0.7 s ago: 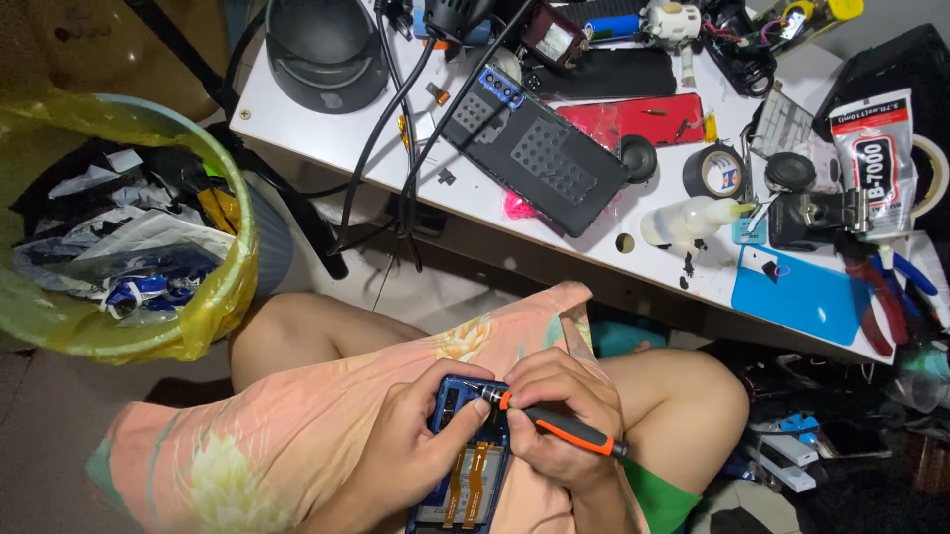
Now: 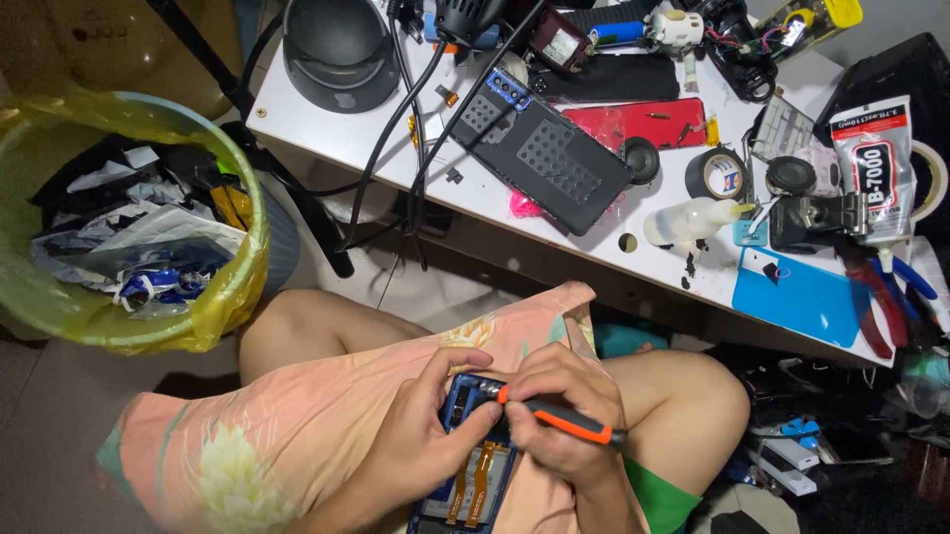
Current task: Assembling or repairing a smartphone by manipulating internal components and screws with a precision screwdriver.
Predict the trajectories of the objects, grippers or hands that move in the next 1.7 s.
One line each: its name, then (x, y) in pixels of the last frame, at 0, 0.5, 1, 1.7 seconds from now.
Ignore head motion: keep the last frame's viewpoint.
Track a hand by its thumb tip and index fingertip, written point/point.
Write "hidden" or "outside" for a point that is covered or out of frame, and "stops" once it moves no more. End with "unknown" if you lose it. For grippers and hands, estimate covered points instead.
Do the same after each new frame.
opened blue smartphone: (466, 461) (484, 448) (484, 469) (300, 448)
orange and black precision screwdriver: (551, 414) (614, 416) (562, 387) (286, 318)
left hand: (489, 414)/(489, 365) (470, 385)/(501, 374) (482, 404)/(510, 394) (260, 399)/(282, 369)
right hand: (507, 409)/(514, 398) (579, 412)/(581, 398) (519, 401)/(517, 387) (278, 322)/(284, 303)

